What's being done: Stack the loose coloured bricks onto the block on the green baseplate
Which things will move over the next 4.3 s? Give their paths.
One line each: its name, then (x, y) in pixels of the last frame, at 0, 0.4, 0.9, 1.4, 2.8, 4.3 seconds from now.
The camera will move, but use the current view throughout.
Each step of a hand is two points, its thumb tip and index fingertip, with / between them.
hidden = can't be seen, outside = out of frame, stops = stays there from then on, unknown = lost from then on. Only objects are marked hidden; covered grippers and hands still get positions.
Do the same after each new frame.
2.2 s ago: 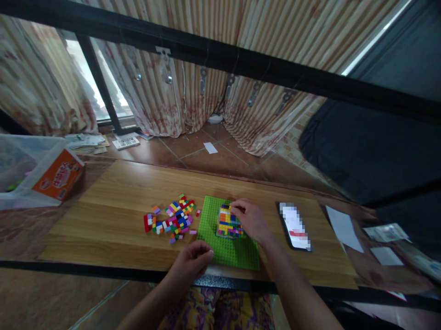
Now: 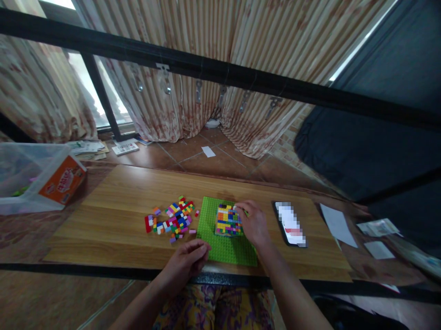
small yellow brick: hidden hidden hidden (198, 255) (237, 207) hidden
left hand: (209, 245)/(208, 252) (209, 246)/(208, 251) (210, 247)/(208, 251) (198, 236)/(209, 242) (201, 243)/(210, 240) (203, 253)/(206, 250)
right hand: (238, 207)/(233, 208) (234, 207)/(229, 210) (233, 207)/(229, 212) (231, 221)/(226, 218) (240, 208)/(236, 209) (205, 218)/(197, 219)

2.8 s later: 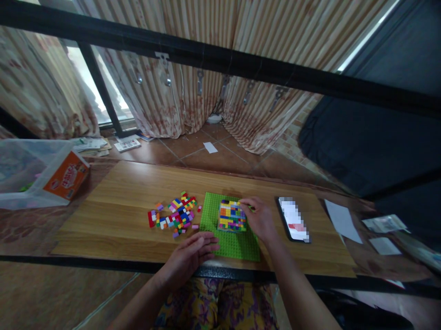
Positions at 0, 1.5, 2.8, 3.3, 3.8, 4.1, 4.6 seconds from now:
small red brick: (199, 209) (199, 209) (204, 256) (251, 212) (241, 203) stops
left hand: (204, 238)/(212, 235) (205, 248)/(208, 245) (204, 259)/(205, 261) (205, 248)/(200, 253) (204, 245)/(199, 246) stops
right hand: (243, 204)/(238, 204) (207, 214)/(200, 215) (205, 258)/(202, 263) (252, 214)/(247, 213) (243, 203)/(240, 205) (243, 204)/(239, 206) (243, 205)/(241, 201)

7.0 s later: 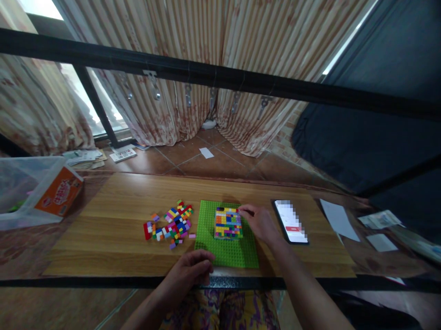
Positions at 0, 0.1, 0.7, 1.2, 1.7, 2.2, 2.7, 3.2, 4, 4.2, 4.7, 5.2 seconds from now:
pink brick: (192, 236) (192, 236) (190, 238) (199, 249) (210, 261) (215, 263) (223, 211) (216, 213) stops
left hand: (213, 263)/(213, 261) (213, 263)/(213, 261) (215, 273)/(214, 270) (208, 256)/(209, 258) (210, 265)/(211, 267) (217, 263)/(215, 266) (209, 252)/(206, 256) (209, 253)/(206, 256) (209, 253)/(206, 255) (208, 253)/(206, 255) (207, 253)/(205, 255) (203, 250)/(204, 249)
right hand: (240, 211)/(236, 212) (241, 211)/(236, 212) (196, 240)/(192, 242) (197, 239)/(193, 244) (211, 264)/(206, 261) (215, 262)/(214, 266) (225, 214)/(219, 215) (218, 211)/(216, 213) (220, 215)/(214, 214) (221, 215)/(214, 214) (222, 215)/(215, 212) (207, 254)/(202, 249)

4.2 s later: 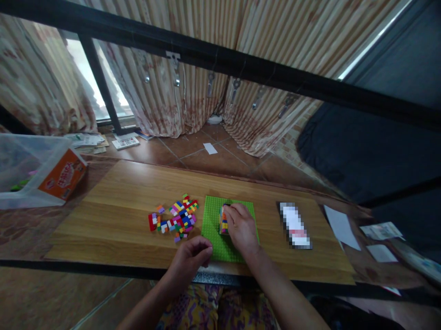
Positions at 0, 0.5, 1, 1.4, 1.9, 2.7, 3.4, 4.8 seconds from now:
small pink brick: hidden hidden (207, 245) (214, 241) (231, 209) (229, 208) (229, 209) hidden
left hand: (214, 249)/(211, 251) (213, 249)/(210, 251) (209, 246)/(209, 244) (209, 248)/(208, 244) (211, 249)/(209, 247) (211, 250)/(209, 246) (211, 249)/(209, 247) (176, 252)/(175, 250)
right hand: (227, 212)/(220, 211) (229, 212)/(222, 208) (213, 250)/(207, 245) (218, 242)/(214, 243) (234, 210)/(230, 210) (231, 211)/(227, 207) (233, 213)/(228, 209) (219, 230)/(210, 226)

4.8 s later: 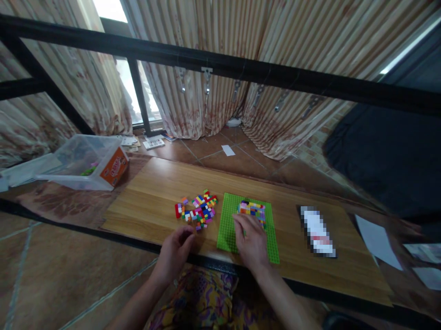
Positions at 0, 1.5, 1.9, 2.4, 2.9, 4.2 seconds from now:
small orange brick: hidden (239, 232) (251, 205) (248, 204) (248, 203) hidden
small purple brick: hidden (231, 240) (223, 237) (223, 238) (223, 236) (253, 220)
left hand: (198, 237)/(198, 235) (229, 243)/(229, 246) (221, 241)/(220, 244) (221, 240)/(221, 243) (222, 240)/(222, 242) (235, 232)/(235, 229)
right hand: (237, 223)/(229, 218) (242, 231)/(237, 233) (253, 205)/(251, 204) (247, 204)/(248, 204) (245, 204)/(246, 201) (255, 223)/(250, 221)

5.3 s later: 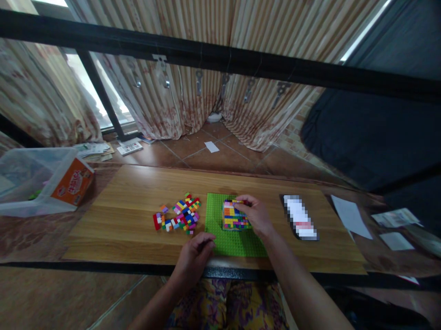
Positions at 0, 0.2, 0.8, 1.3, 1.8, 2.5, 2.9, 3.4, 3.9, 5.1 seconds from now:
small magenta brick: hidden hidden hidden hidden (188, 238) (232, 231) (244, 206) (237, 203) (239, 202) hidden
left hand: (214, 244)/(216, 243) (214, 244)/(216, 243) (208, 247)/(210, 246) (181, 242)/(182, 237) (185, 240)/(188, 241) (200, 241)/(194, 255) (197, 238)/(196, 246) (198, 238)/(197, 245) (199, 238)/(198, 245) (196, 244)/(200, 238)
right hand: (234, 204)/(236, 202) (234, 205)/(236, 201) (243, 205)/(247, 196) (203, 242)/(196, 243) (190, 241)/(188, 245) (233, 236)/(229, 233) (247, 208)/(242, 206) (238, 204)/(238, 203) (237, 204)/(238, 198) (203, 246)/(195, 243)

